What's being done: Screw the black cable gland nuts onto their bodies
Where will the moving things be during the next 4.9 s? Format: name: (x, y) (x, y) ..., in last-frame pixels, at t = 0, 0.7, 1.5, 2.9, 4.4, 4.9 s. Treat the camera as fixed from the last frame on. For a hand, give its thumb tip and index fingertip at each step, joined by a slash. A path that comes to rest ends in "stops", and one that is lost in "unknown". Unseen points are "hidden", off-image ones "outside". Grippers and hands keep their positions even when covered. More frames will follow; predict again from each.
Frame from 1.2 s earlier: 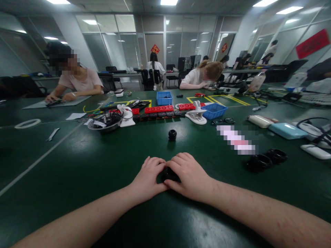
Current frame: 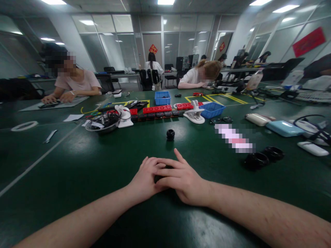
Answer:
black cable gland nut: (163, 175) (165, 173) (161, 176) (165, 177) (171, 172) (171, 169)
black cable gland body: (157, 179) (162, 178) (158, 180) (162, 180) (174, 176) (178, 171)
left hand: (168, 183)/(168, 169) (168, 183)/(168, 171) (168, 183)/(169, 171) (168, 183)/(169, 171) (170, 182)/(180, 171) (180, 179)/(167, 165)
right hand: (171, 181)/(159, 185) (167, 177)/(164, 170) (172, 186)/(164, 192) (173, 183)/(160, 179) (174, 189)/(166, 171) (173, 189)/(167, 170)

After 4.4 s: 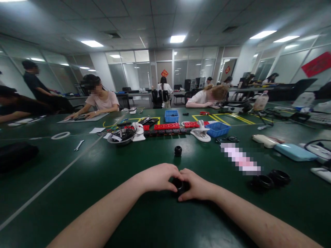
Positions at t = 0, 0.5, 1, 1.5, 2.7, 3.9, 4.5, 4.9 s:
black cable gland body: (180, 190) (184, 185) (183, 183) (183, 187) (185, 187) (183, 185) (185, 186) (183, 184)
left hand: (177, 193)/(186, 184) (186, 192)/(175, 178) (190, 188)/(179, 177) (179, 194)/(184, 184) (186, 196)/(188, 179) (184, 188)/(186, 177) (182, 193)/(175, 179) (190, 186)/(175, 175)

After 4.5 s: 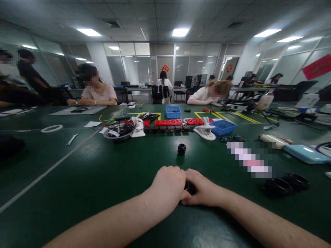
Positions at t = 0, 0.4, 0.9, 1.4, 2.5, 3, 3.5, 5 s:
black cable gland body: (191, 189) (189, 187) (190, 192) hidden (184, 194) (192, 189) (190, 188) hidden
left hand: (188, 198)/(180, 182) (199, 191)/(181, 177) (184, 194)/(191, 192) (194, 189)/(180, 179) (180, 192)/(190, 190) (192, 191)/(178, 183) (200, 192)/(190, 179) (186, 193)/(193, 187)

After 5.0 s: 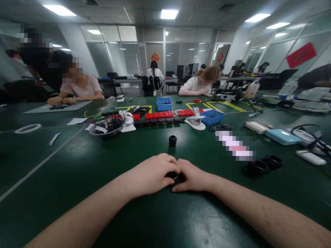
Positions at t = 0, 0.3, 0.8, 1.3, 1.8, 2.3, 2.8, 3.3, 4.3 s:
black cable gland body: hidden (177, 181) (180, 178) (178, 174) (178, 183) (181, 178) (178, 180) (175, 182) (180, 178)
left hand: (175, 182)/(182, 176) (172, 181)/(181, 177) (178, 183)/(169, 171) (184, 173)/(169, 169) (174, 183)/(184, 185) (180, 182)/(175, 172) (188, 180)/(175, 169) (171, 182)/(179, 175) (185, 183)/(174, 166)

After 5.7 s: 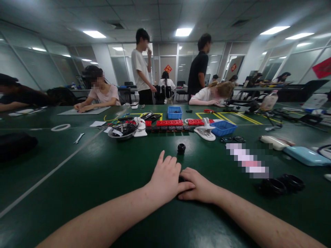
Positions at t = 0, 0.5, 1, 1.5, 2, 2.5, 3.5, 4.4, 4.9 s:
left hand: (195, 182)/(180, 171) (181, 193)/(190, 183) (189, 192)/(179, 179) (192, 184)/(178, 178) (185, 183)/(182, 175) (180, 190)/(191, 184) (186, 190)/(180, 180) (187, 191)/(186, 176) (184, 193)/(188, 182)

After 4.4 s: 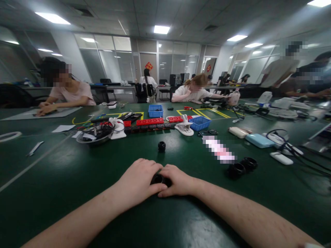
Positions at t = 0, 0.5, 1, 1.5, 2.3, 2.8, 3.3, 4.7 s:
black cable gland nut: (158, 179) (160, 182) (157, 182) (153, 186) (168, 168) (177, 157) (177, 168) hidden
black cable gland body: (165, 183) (166, 185) (158, 188) (152, 190) (156, 187) (156, 188) (156, 187) (155, 190)
left hand: (165, 188)/(164, 173) (162, 191)/(167, 179) (147, 199)/(147, 166) (160, 196)/(156, 180) (163, 197)/(158, 181) (163, 197)/(158, 181) (161, 196)/(158, 180) (160, 202)/(154, 171)
right hand: (159, 198)/(159, 183) (159, 198)/(155, 182) (160, 181)/(158, 162) (150, 194)/(146, 181) (166, 174)/(163, 164) (174, 164)/(181, 163) (173, 176)/(176, 170) (150, 198)/(150, 172)

